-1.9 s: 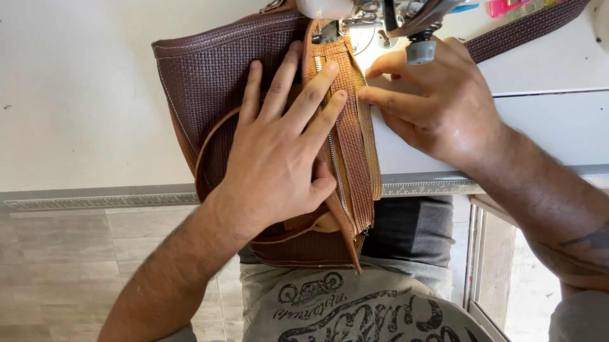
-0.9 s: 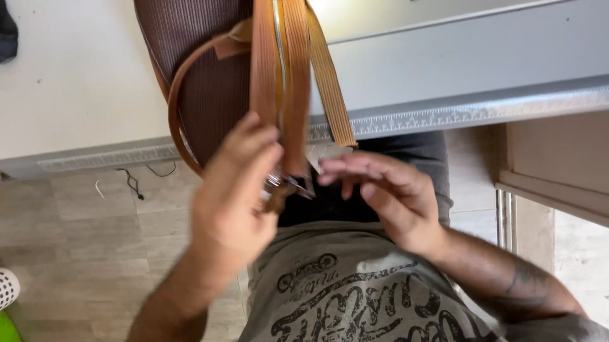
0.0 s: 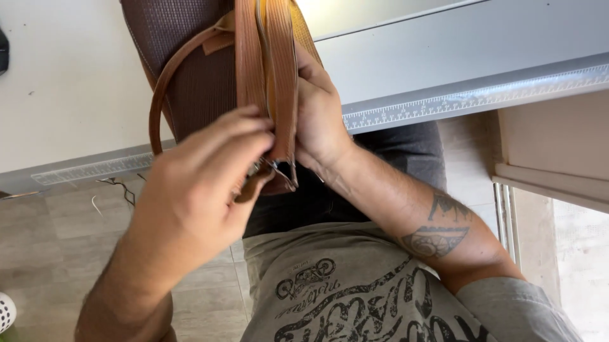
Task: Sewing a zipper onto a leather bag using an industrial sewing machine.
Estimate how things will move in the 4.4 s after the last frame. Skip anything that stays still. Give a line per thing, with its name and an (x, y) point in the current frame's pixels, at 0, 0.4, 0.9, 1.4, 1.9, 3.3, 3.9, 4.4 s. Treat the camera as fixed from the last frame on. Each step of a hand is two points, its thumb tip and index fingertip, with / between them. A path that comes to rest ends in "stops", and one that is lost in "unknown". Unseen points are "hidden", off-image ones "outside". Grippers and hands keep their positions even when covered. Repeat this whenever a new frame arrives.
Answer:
brown leather bag with zipper: (224, 76) (215, 74) (211, 67) (223, 77) (215, 74) (215, 76) (218, 78) (212, 72)
tan leather binding strip: (306, 43) (299, 31) (302, 50) (297, 41) (296, 41) (292, 44) (292, 47) (275, 29)
left hand: (273, 170)/(268, 140) (290, 166)/(293, 149) (302, 199)/(303, 130) (290, 83)/(269, 13) (239, 43)/outside (257, 63)/outside (264, 66)/(263, 17) (263, 64)/(263, 15)
right hand: (274, 84)/(269, 77) (282, 50)/(259, 29) (298, 125)/(289, 114) (313, 175)/(330, 183) (297, 38)/(290, 21) outside/(302, 13) outside/(299, 12) (280, 5)/outside

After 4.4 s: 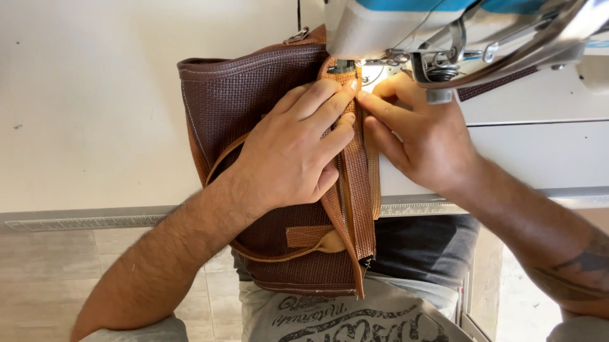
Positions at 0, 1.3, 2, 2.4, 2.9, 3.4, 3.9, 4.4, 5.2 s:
brown leather bag with zipper: (280, 165) (278, 166) (276, 165) (273, 165) (273, 160) (271, 156) stops
left hand: (334, 162)/(348, 119) (329, 159)/(347, 114) (325, 155)/(344, 102) (324, 154)/(346, 99) (323, 149)/(345, 94) (319, 143)/(346, 90) (324, 143)/(340, 94) (319, 140)/(348, 106) (329, 152)/(352, 106)
right hand: (371, 117)/(361, 93) (374, 139)/(361, 103) (367, 152)/(362, 100) (363, 151)/(358, 98) (361, 153)/(360, 94) (358, 158)/(359, 93) (368, 152)/(369, 129) (369, 186)/(366, 168) (385, 122)/(367, 106)

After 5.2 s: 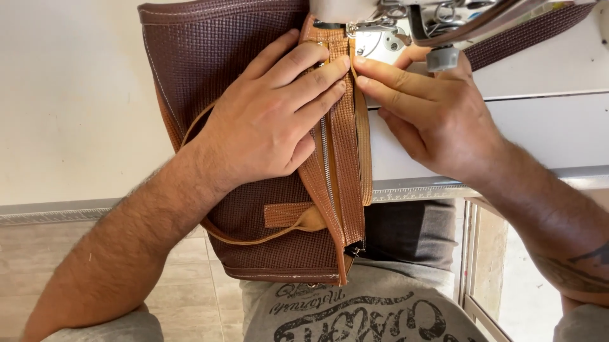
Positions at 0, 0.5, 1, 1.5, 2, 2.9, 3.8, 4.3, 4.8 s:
left hand: (319, 136)/(343, 83) (315, 126)/(341, 82) (314, 125)/(339, 85) (312, 123)/(340, 80) (312, 119)/(341, 79) (316, 119)/(340, 92) (313, 117)/(328, 94) (316, 121)/(326, 96) (313, 111)/(326, 88)

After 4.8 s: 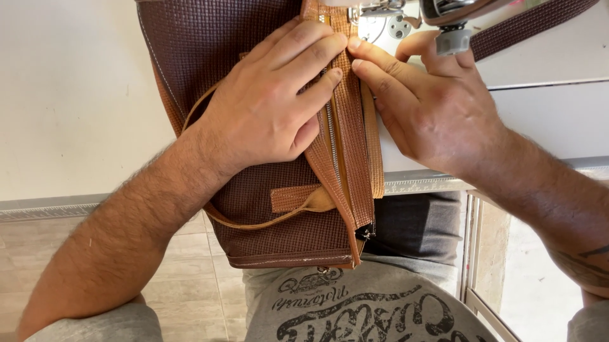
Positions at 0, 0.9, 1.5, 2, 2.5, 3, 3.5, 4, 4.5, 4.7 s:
brown leather bag with zipper: (260, 121) (259, 115) (263, 119) (264, 121) (272, 120) (299, 117) (290, 118) (271, 116) (260, 106) (260, 107)
tan leather binding strip: (371, 117) (372, 115) (373, 122) (374, 135) (373, 128) (375, 131) (373, 127) (368, 118) stops
left hand: (317, 100)/(330, 77) (317, 88)/(323, 67) (359, 295)/(374, 193) (318, 231)/(341, 204) (308, 259)/(323, 216) (285, 241)/(310, 212) (344, 306)/(346, 200) (355, 210)/(355, 110) (354, 223)/(349, 107) (355, 222)/(349, 107)
right hand: (376, 81)/(360, 59) (383, 77)/(359, 51) (388, 143)/(387, 136) (378, 197)/(376, 187) (383, 200)/(374, 190) (388, 197)/(382, 181) (384, 194)/(377, 178) (369, 204)/(368, 180) (389, 97)/(371, 71) (383, 92)/(364, 71)

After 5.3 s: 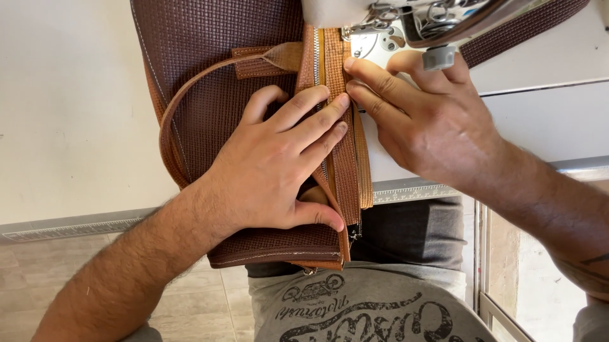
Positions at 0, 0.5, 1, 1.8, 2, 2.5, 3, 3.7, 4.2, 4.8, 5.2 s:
tan leather binding strip: (361, 128) (361, 128) (360, 128) (364, 133) (367, 137) (369, 141) (367, 137) stops
left hand: (349, 232)/(340, 120) (348, 224)/(341, 117) (349, 222)/(339, 115) (351, 219)/(341, 112) (348, 253)/(341, 158) (336, 266)/(350, 203) (335, 260)/(346, 207) stops
right hand: (371, 99)/(355, 83) (372, 96)/(352, 79) (368, 93)/(351, 76) (372, 107)/(359, 81) (379, 146)/(379, 139) (374, 202)/(376, 190) (382, 215)/(381, 194) (384, 94)/(359, 86) (375, 103)/(355, 90) (372, 115)/(362, 98) (375, 109)/(361, 94)

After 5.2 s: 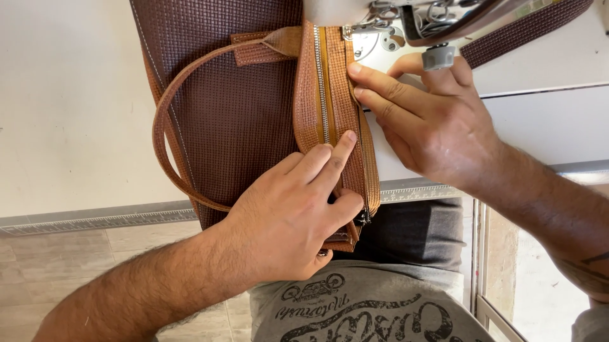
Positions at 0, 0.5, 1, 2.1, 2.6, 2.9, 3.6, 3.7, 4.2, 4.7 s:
brown leather bag with zipper: (254, 114) (255, 113) (255, 114) (254, 107) (253, 105) (252, 105) (251, 101) (249, 101) stops
left hand: (330, 255)/(341, 203) (328, 253)/(342, 203) (322, 235)/(338, 206) (328, 222)/(332, 197) (328, 224)/(329, 192) (330, 223)/(329, 192) (321, 239)/(336, 180) (316, 236)/(332, 180) (316, 234)/(332, 180) (321, 238)/(334, 181)
right hand: (375, 103)/(362, 88) (373, 103)/(357, 94) (373, 101)/(355, 89) (360, 105)/(351, 79) (363, 103)/(349, 78) (363, 104)/(350, 75) (374, 175)/(379, 163) (373, 187)/(371, 172) (390, 143)/(388, 127) (375, 103)/(357, 92)

